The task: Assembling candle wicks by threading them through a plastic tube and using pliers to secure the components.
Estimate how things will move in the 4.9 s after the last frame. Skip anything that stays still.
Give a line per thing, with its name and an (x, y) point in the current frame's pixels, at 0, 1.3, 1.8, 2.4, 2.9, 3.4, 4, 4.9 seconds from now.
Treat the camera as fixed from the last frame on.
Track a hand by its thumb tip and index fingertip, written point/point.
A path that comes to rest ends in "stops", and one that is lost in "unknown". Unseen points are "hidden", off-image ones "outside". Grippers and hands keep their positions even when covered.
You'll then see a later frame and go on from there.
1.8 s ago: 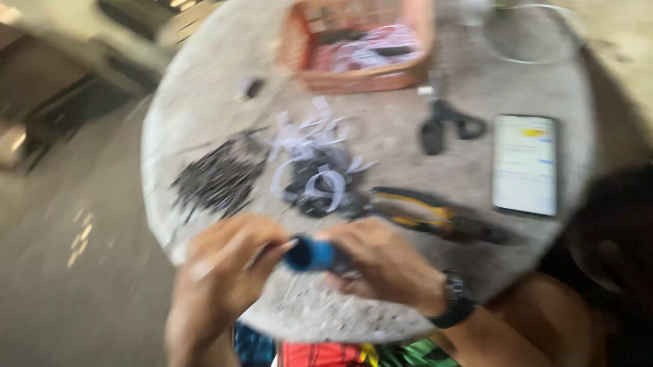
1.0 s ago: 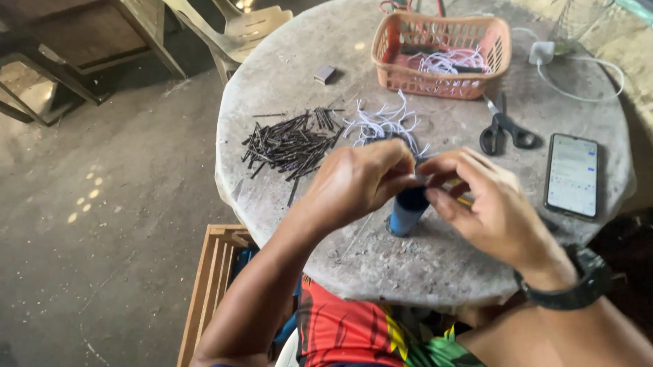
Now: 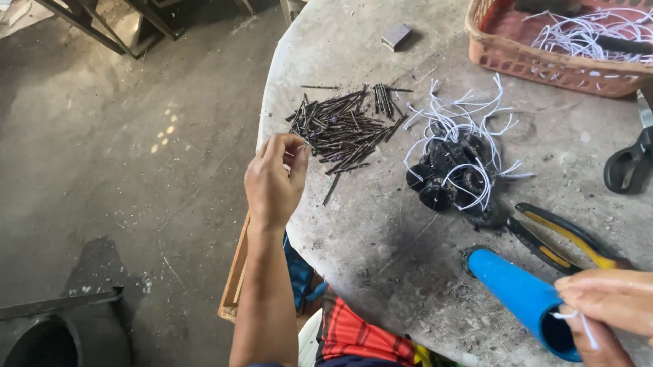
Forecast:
blue plastic tube: (522, 299) (626, 280) outside (571, 285) (622, 278) (605, 293) (595, 289) (597, 285)
white wick string: (575, 316) hidden hidden hidden hidden (598, 270) (580, 266) (583, 261)
thin dark nail: hidden hidden hidden (403, 179) (391, 183) (472, 301) (520, 291) (519, 285)
left hand: (305, 147)/(299, 146) (337, 146)/(338, 143) unknown
right hand: (618, 354)/(558, 299) (574, 281)/(582, 317) (607, 302)/(605, 329) (555, 306)/(521, 301) (561, 278)/(569, 306) (620, 273)/(617, 287) (609, 266)/(621, 281) (615, 261)/(623, 277)

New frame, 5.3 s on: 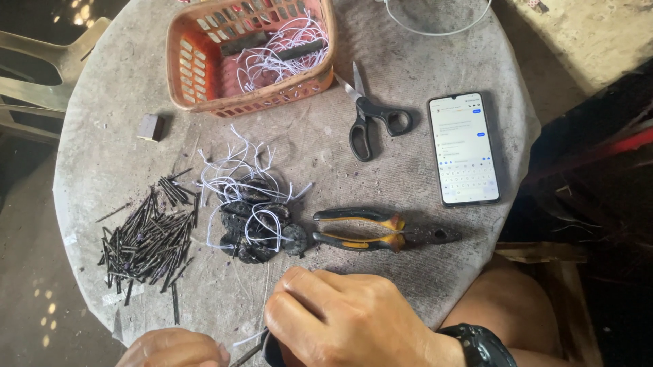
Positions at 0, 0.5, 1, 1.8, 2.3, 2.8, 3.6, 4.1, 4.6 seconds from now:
blue plastic tube: (271, 348) (271, 345) (270, 343) (291, 334) (280, 304) (267, 311) (279, 310) (277, 305) (275, 305)
white wick string: (249, 338) (249, 334) (252, 326) (261, 351) (248, 321) (248, 324) (248, 329) (251, 322) (251, 319)
right hand: (290, 302)/(292, 319) (288, 298)/(291, 317) (282, 311)/(289, 318) (407, 302)/(396, 281) (525, 221)/(532, 182) (482, 211)/(498, 165) (479, 214)/(484, 177) (478, 217)/(491, 173) (478, 216)/(484, 176)

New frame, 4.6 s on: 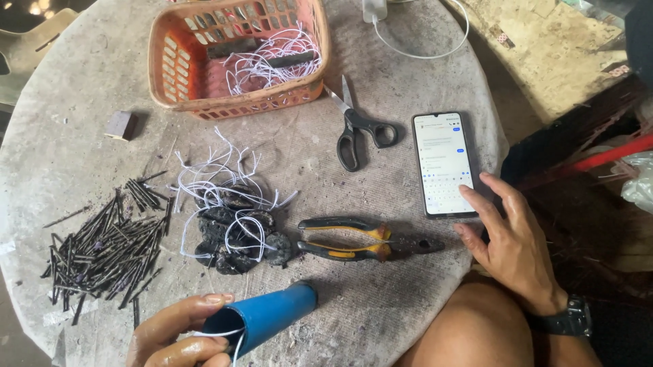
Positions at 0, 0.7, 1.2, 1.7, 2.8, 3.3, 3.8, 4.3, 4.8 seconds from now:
right hand: (458, 227)/(464, 189) (461, 226)/(469, 184) (458, 224)/(466, 182) (445, 222)/(446, 182) (457, 231)/(461, 190) (442, 238)/(437, 193) (448, 230)/(447, 183) (444, 227)/(441, 185) (467, 236)/(471, 190)

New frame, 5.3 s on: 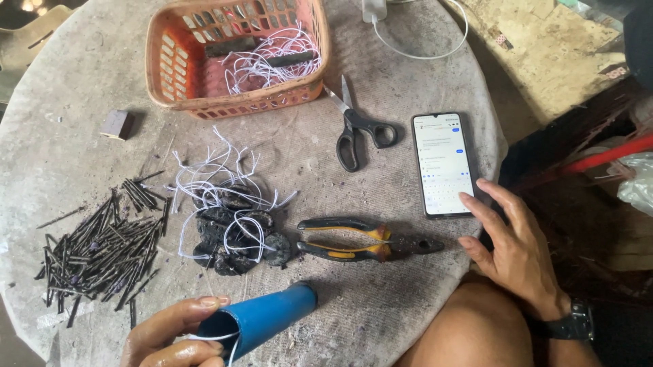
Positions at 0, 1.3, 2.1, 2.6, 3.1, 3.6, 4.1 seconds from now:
right hand: (463, 239)/(467, 195) (442, 223)/(442, 181) (474, 236)/(476, 191) (465, 241)/(468, 198) (470, 235)/(473, 196) (469, 236)/(475, 194) (444, 237)/(441, 195)

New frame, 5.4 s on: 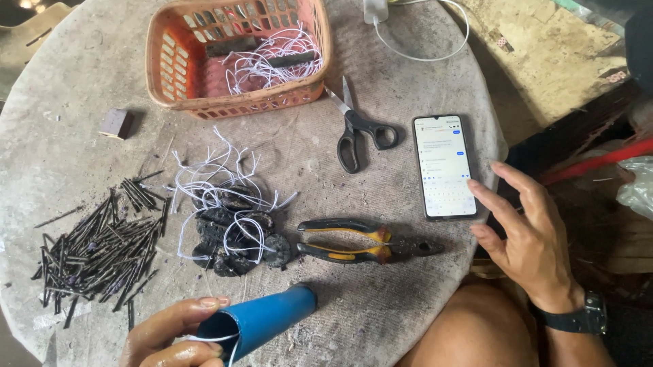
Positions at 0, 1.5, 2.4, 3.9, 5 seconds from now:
right hand: (472, 229)/(473, 183) (462, 236)/(464, 191) (457, 227)/(458, 183) (472, 243)/(470, 201) (450, 230)/(450, 185)

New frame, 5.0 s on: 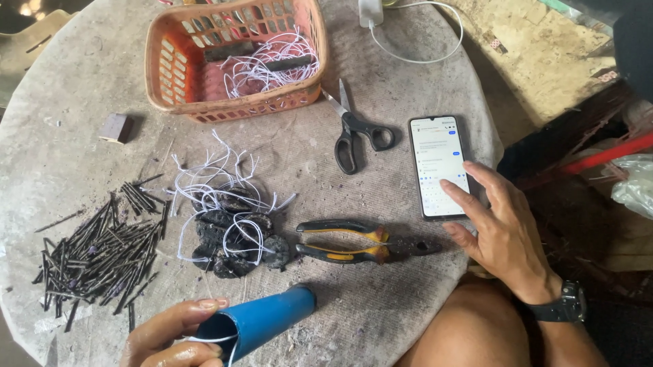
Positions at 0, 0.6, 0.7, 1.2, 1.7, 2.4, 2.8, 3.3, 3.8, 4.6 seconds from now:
left hand: (219, 348)/(214, 347) (214, 347)/(210, 346) (215, 346)/(210, 347) (215, 345)/(210, 345) (214, 352)/(213, 333) (216, 353)/(215, 324) (210, 354)/(207, 336) (212, 354)/(209, 339) (222, 357)/(217, 344) (217, 351)/(213, 331)
right hand: (445, 227)/(444, 183) (442, 226)/(440, 184) (442, 226)/(440, 184) (439, 234)/(429, 193) (471, 229)/(467, 187) (453, 236)/(448, 194) (438, 233)/(430, 193) (469, 232)/(468, 190) (467, 234)/(464, 195) (467, 221)/(476, 168)

